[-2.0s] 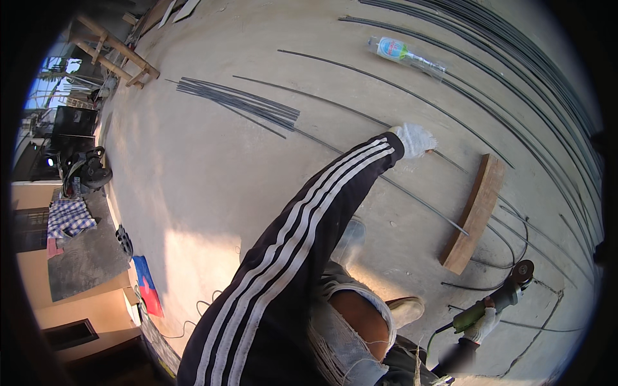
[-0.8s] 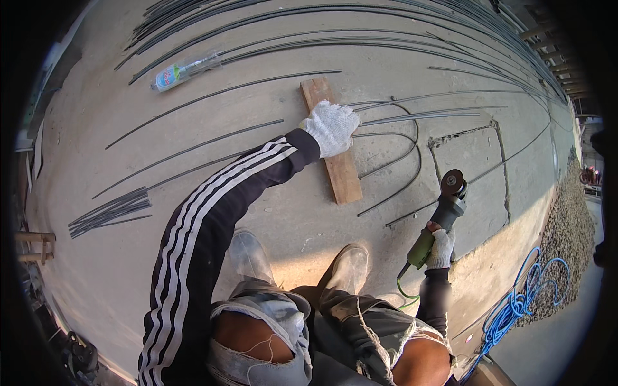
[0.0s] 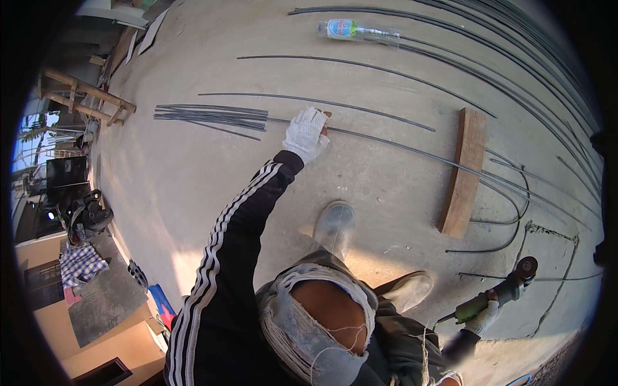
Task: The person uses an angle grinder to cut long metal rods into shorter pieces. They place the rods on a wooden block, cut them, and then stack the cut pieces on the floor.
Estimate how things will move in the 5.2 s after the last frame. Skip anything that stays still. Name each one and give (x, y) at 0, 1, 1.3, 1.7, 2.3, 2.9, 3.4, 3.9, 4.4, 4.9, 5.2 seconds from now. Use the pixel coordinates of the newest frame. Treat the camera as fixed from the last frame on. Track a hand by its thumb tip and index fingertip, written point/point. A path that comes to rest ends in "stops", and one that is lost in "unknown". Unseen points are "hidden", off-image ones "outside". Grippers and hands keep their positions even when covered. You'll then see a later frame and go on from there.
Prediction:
green angle grinder: (500, 293) (500, 291) (500, 290) (497, 292) (496, 285) (502, 261) (499, 223) (497, 217) stops
straight metal rod: (362, 135) (373, 140) (376, 134) (395, 141) (385, 140) (415, 146) (414, 147) (409, 147) (408, 148) stops
left hand: (324, 129)/(331, 116) (330, 136)/(335, 128) (404, 144)/(406, 140) (417, 146)/(419, 131) (334, 134)/(325, 127) (385, 140)/(372, 133) (385, 144)/(374, 134) (384, 145)/(374, 132) (384, 148)/(374, 132) (383, 149)/(375, 135) (383, 150)/(378, 137)
right hand: (493, 292)/(493, 291) (492, 291)/(494, 289) (490, 291)/(493, 290) (488, 293)/(491, 292) (486, 285)/(493, 284) (485, 264)/(495, 263) (483, 235)/(493, 230) (483, 227)/(492, 224) (481, 228)/(492, 224) (484, 233)/(495, 230) (484, 232)/(495, 229)

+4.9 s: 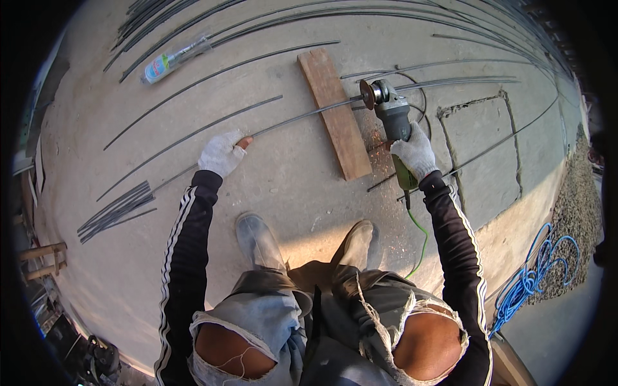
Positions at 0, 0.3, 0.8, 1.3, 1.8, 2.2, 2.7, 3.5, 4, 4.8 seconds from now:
green angle grinder: (395, 124) (396, 123) (395, 123) (396, 122) (396, 122) (396, 123) (396, 123) (395, 121) (395, 120) (411, 130)

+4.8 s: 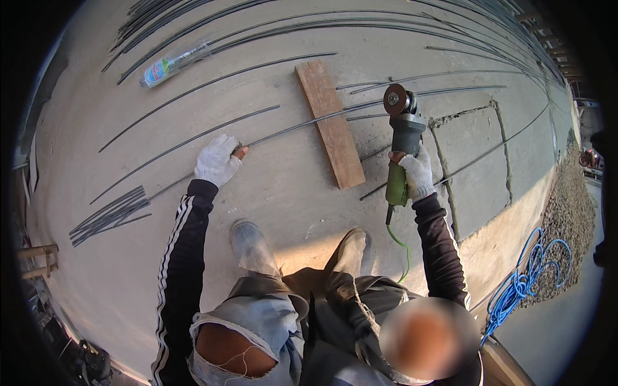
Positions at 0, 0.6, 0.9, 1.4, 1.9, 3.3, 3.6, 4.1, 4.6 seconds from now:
green angle grinder: (405, 140) (400, 143) (391, 154) (388, 163) (408, 190) (437, 227) (436, 227) (445, 221) (451, 220)
small bundle of metal rods: (444, 91) (444, 91) (444, 91) (444, 91) (444, 91) (451, 92) (446, 80) (421, 68) (190, 146)
left hand: (247, 147)/(237, 140) (376, 197)/(367, 194) (368, 203)/(364, 205) (366, 217)/(360, 209) (363, 242)/(357, 218) (381, 112)/(385, 99) (390, 91)/(387, 75) (360, 68)/(341, 58) (153, 167)/(133, 162)
right hand: (393, 155)/(400, 145) (391, 154)/(399, 150) (384, 161)/(392, 159) (383, 175)/(389, 166) (402, 191)/(410, 190) (436, 223)/(440, 227) (435, 223)/(440, 228) (442, 224)/(460, 227) (462, 118)/(471, 88)

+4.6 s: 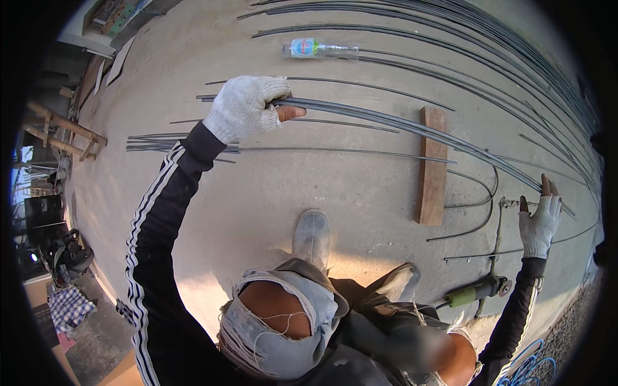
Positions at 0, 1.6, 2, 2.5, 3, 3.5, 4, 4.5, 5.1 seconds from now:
straight metal rod: (338, 151) (330, 163) (309, 152) hidden hidden hidden hidden hidden hidden
small bundle of metal rods: (396, 122) (274, 118) (269, 125) (350, 121) hidden hidden (133, 55) (233, 115) (250, 116)
pile of short metal rods: (162, 143) (162, 143) (162, 143) (162, 143) (162, 143) (162, 143) (162, 143) (186, 141) (195, 144)
left hand: (301, 118)/(281, 103) (285, 146)/(291, 148) (272, 140)/(282, 139) (259, 118)/(269, 127) outside/(137, 5) outside/(301, 6) (185, 36)/(216, 65) (231, 154)/(229, 149) (230, 172)/(227, 158)
right hand: (530, 201)/(545, 179) (339, 135)/(335, 122) (332, 152)/(331, 138) (331, 151)/(331, 136) (252, 94)/(265, 71) (319, 157)/(328, 147) (327, 164)/(340, 164) (316, 169)/(326, 170) (322, 171)/(330, 169)

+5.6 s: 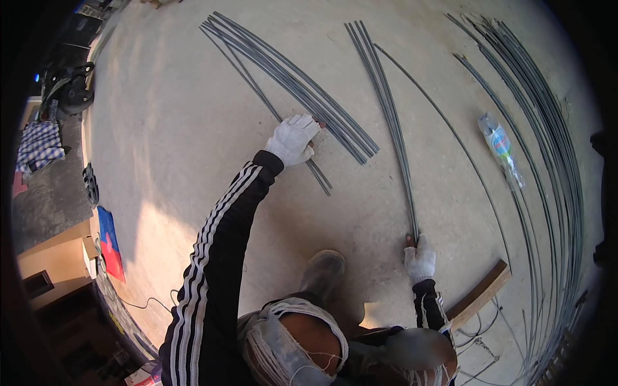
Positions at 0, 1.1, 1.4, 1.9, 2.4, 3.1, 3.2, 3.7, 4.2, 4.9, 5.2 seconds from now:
small bundle of metal rods: (394, 127) (395, 133) (394, 133) (394, 133) (393, 131) (395, 138) (396, 142) (393, 197) (387, 202) (380, 159) (351, 127)
left hand: (308, 145)/(319, 130) (312, 138)/(321, 120) (314, 140)/(325, 122) (317, 132)/(328, 116) (322, 124)/(334, 112) (323, 135)/(335, 118) (338, 140)/(345, 123) (399, 220)/(399, 223) (389, 219)/(392, 221) (396, 219)/(393, 223) (390, 205)/(385, 214)
right hand: (410, 242)/(416, 246) (409, 241)/(414, 243) (409, 242)/(414, 243) (409, 242)/(415, 241) (409, 241)/(414, 241) (406, 242)/(414, 241) (407, 243)/(414, 243) (402, 245)/(399, 245) (405, 250)/(399, 245) (382, 282)/(387, 278) (382, 266)/(390, 261)

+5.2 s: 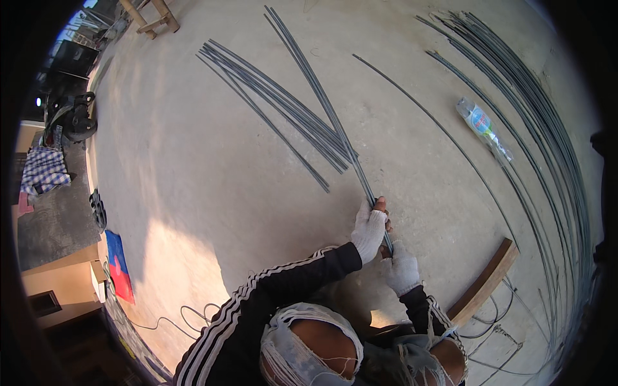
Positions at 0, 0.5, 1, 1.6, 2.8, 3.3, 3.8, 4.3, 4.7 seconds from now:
small bundle of metal rods: (338, 127) (274, 121) (271, 118) hidden hidden hidden hidden hidden hidden
long hairpin-bent metal rod: hidden (546, 371) (546, 371) (539, 385) hidden hidden (563, 351) (566, 330) (563, 342)
left hand: (382, 193)/(379, 203) (270, 98)/(272, 105) (274, 106)/(263, 98) (517, 190)/(526, 182) (523, 267)/(525, 262) (473, 180)/(477, 179) (436, 163)/(444, 162) (446, 167)/(449, 158) (431, 180)/(435, 176)
right hand: (384, 257)/(391, 251) (396, 266)/(405, 257) (401, 298)/(409, 288) (442, 345)/(434, 347) (454, 327)/(446, 330) (424, 250)/(407, 245) (399, 278)/(398, 266) (425, 286)/(417, 286) (433, 285)/(422, 287)

